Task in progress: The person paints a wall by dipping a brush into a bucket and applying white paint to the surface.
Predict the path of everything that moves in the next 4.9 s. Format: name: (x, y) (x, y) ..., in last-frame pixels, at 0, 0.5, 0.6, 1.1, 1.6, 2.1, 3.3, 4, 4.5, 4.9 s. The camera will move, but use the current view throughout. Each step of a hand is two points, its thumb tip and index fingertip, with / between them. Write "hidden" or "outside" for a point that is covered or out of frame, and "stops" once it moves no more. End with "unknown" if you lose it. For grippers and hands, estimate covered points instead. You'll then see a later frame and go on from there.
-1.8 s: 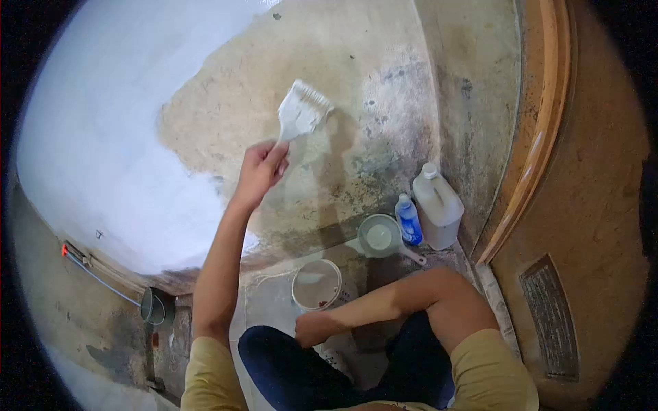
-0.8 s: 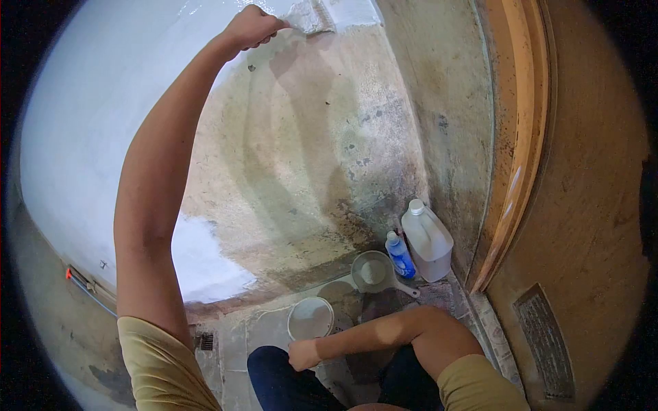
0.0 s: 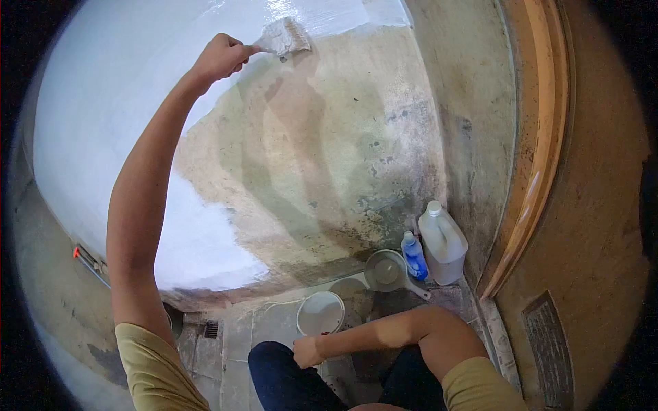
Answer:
white paint brush: (276, 40) (366, 4) (371, 4) (367, 6) (350, 6) (305, 19) (367, 16) (364, 18) (362, 20) (331, 15)
left hand: (260, 47)/(242, 62) (354, 9)/(333, 16) (363, 4)/(341, 11) (354, 3)/(330, 10) (345, 8)/(317, 13) (298, 21)/(276, 33) (336, 24)/(339, 11) (331, 18)/(332, 12) (326, 21)/(331, 11) (295, 23)/(313, 7)

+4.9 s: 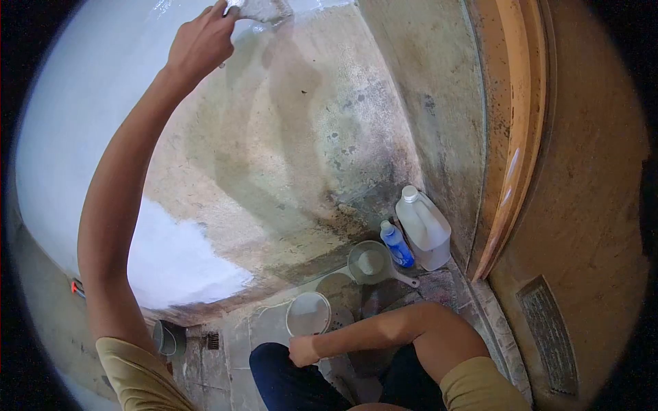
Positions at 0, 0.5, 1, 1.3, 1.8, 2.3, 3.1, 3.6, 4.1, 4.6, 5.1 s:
white paint brush: (257, 9) (273, 6) (290, 3) (258, 9) (213, 35) (182, 67) (167, 78) outside outside outside (201, 32)
left hand: (218, 27)/(237, 5) outside (252, 11)/(255, 4) (228, 27)/(231, 19) (180, 62)/(190, 38) (153, 97)/(160, 72) (141, 115)/(145, 89) outside outside outside (180, 47)/(180, 38)
right hand: (306, 356)/(306, 355) (306, 354)/(305, 353) (306, 357)/(305, 355) (305, 358)/(305, 356) (307, 359)/(305, 358) (305, 360)/(305, 359) (313, 352)/(311, 349) (321, 353)/(318, 350) (320, 357)/(318, 355) stops

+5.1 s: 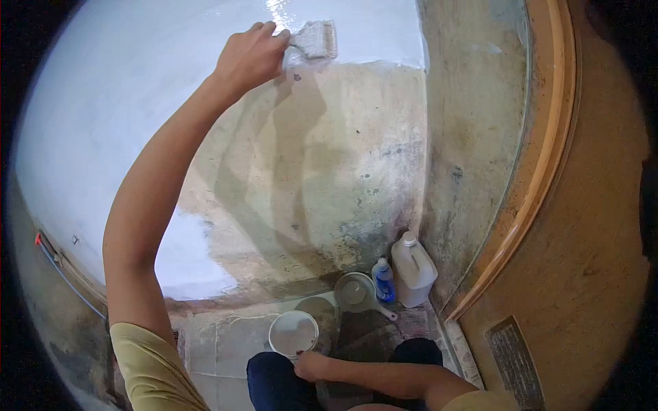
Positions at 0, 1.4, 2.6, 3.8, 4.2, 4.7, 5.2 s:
white paint brush: (307, 40) (339, 51) (389, 59) (227, 147) (277, 311) (297, 339) (302, 340)
left hand: (281, 43)/(284, 33) (310, 59)/(309, 50) (374, 62)/(363, 56) (201, 167)/(197, 164) (260, 313)/(257, 308) (290, 337)/(292, 330) (298, 333)/(299, 327)
right hand: (308, 373)/(308, 372) (320, 377)/(314, 373) (303, 375)/(301, 372) (312, 374)/(315, 372) (318, 365)/(320, 353) (323, 339)/(331, 324) (332, 334)/(337, 317)

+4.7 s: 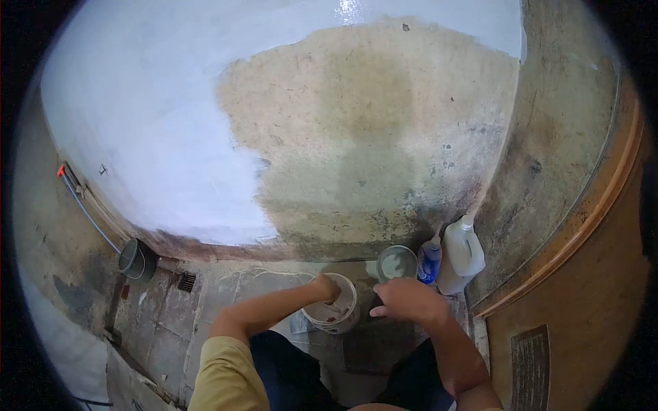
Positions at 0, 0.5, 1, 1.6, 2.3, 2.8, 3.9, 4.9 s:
white paint brush: (332, 305) (334, 307) (333, 304) (332, 308) (322, 298) (312, 290) (312, 296) (311, 297)
left hand: (325, 301)/(328, 294) (333, 298)/(335, 293) (334, 296)/(335, 292) (333, 298)/(332, 298) (314, 290)/(314, 283) (292, 284)/(292, 284) (298, 309)/(293, 311) (300, 312)/(296, 318)
right hand: (377, 310)/(387, 294) (386, 306)/(392, 288) stops

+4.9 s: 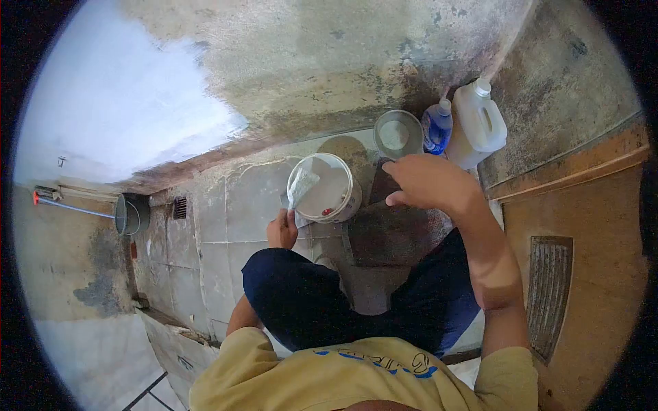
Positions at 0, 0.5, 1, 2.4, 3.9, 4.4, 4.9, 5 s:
left hand: (291, 209)/(288, 217) (296, 213)/(292, 217) (291, 218)/(287, 217) (277, 206)/(274, 204) unknown
right hand: (396, 198)/(397, 173) (395, 201)/(399, 176) (399, 206)/(403, 180) (368, 231)/(383, 212) (365, 208)/(366, 192) (365, 203)/(368, 191) (359, 203)/(363, 189) (357, 203)/(361, 189)

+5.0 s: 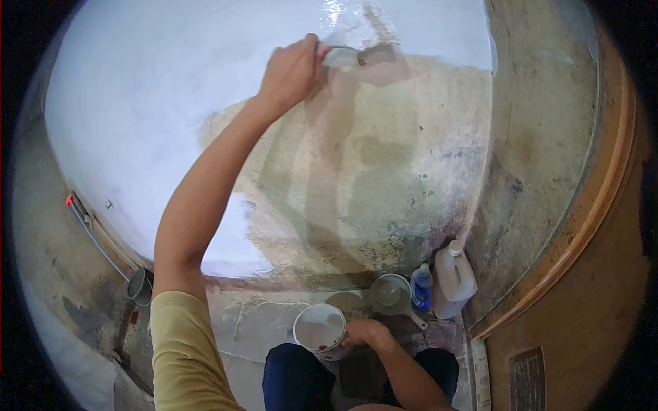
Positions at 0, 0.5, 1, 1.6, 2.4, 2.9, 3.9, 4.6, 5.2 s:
white paint brush: (357, 32) (212, 57) (217, 57) (212, 61) (189, 76) (151, 91) (185, 78) (164, 103) (176, 90)
left hand: (328, 46)/(315, 45) (189, 70)/(184, 70) (194, 69)/(189, 69) (190, 71)/(184, 71) (170, 89)/(163, 88) (139, 111)/(133, 102) (159, 98)/(165, 86) (142, 122)/(146, 111) (153, 110)/(156, 98)

